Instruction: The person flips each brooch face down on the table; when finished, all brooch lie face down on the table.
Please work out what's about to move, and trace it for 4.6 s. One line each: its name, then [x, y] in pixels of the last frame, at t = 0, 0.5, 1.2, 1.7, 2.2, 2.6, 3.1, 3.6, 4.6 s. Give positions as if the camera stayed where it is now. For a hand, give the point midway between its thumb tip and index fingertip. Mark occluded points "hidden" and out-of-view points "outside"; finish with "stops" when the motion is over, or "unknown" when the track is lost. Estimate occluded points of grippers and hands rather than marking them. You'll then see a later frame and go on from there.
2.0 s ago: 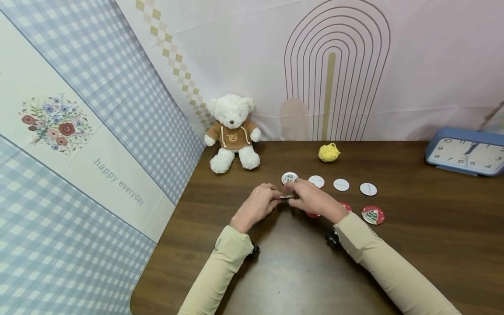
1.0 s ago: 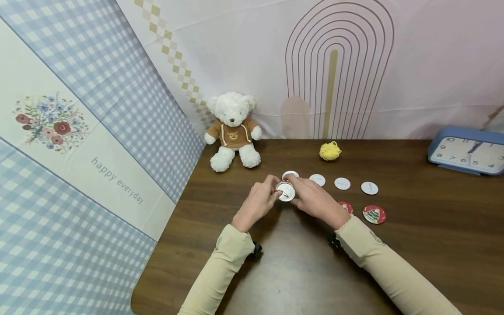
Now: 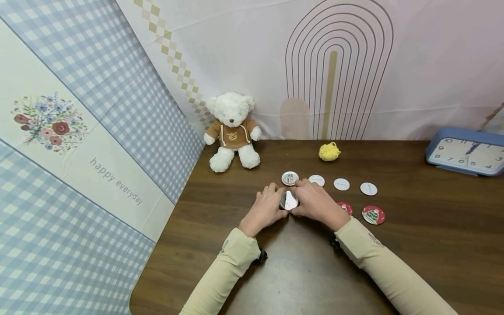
red round brooch with orange figure: hidden hidden hidden hidden [313, 209] [314, 209] [313, 209] [314, 209] [316, 199]
left hand: [289, 201] [289, 205] [287, 204] [292, 204] [305, 204] [311, 209] [309, 212] [311, 213] [312, 198]
right hand: [293, 202] [292, 206] [290, 206] [300, 203] [315, 206] [319, 212] [319, 212] [321, 214] [322, 199]

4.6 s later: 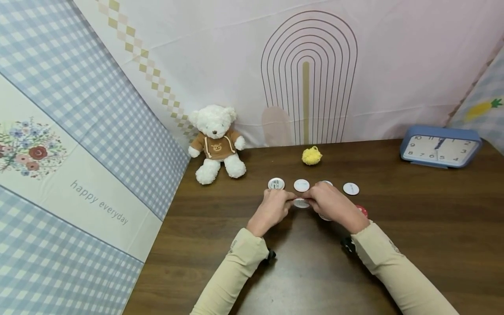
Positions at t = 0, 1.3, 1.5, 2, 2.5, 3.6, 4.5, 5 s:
left hand: [297, 202] [301, 211] [301, 213] [301, 214] [300, 217] [304, 211] [322, 214] [323, 216]
right hand: [307, 202] [306, 208] [305, 210] [306, 213] [304, 214] [309, 210] [329, 212] [332, 214]

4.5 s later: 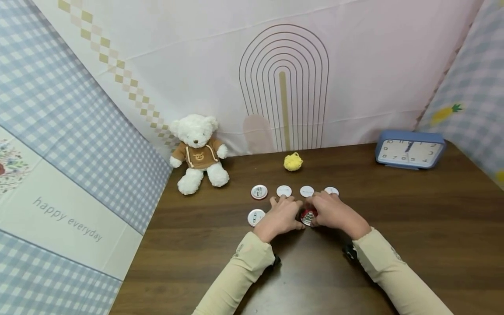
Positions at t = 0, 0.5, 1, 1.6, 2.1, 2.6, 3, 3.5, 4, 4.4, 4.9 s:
red round Christmas tree brooch: [308, 217] [309, 217] [309, 218] [309, 211] [308, 209] [309, 205] [308, 206] [308, 209] [308, 213] stops
left hand: [305, 219] [306, 220] [306, 221] [303, 216] [301, 210] [302, 201] [303, 202] [307, 212] [307, 216] [307, 217] [308, 220]
right hand: [311, 216] [314, 218] [314, 221] [315, 214] [313, 207] [311, 204] [312, 206] [312, 210] [311, 214] stops

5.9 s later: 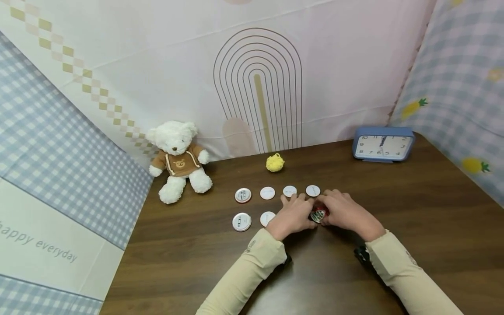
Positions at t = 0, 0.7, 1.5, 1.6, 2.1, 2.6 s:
left hand: [318, 215] [318, 216] [312, 206] [311, 204] [310, 202] [313, 209]

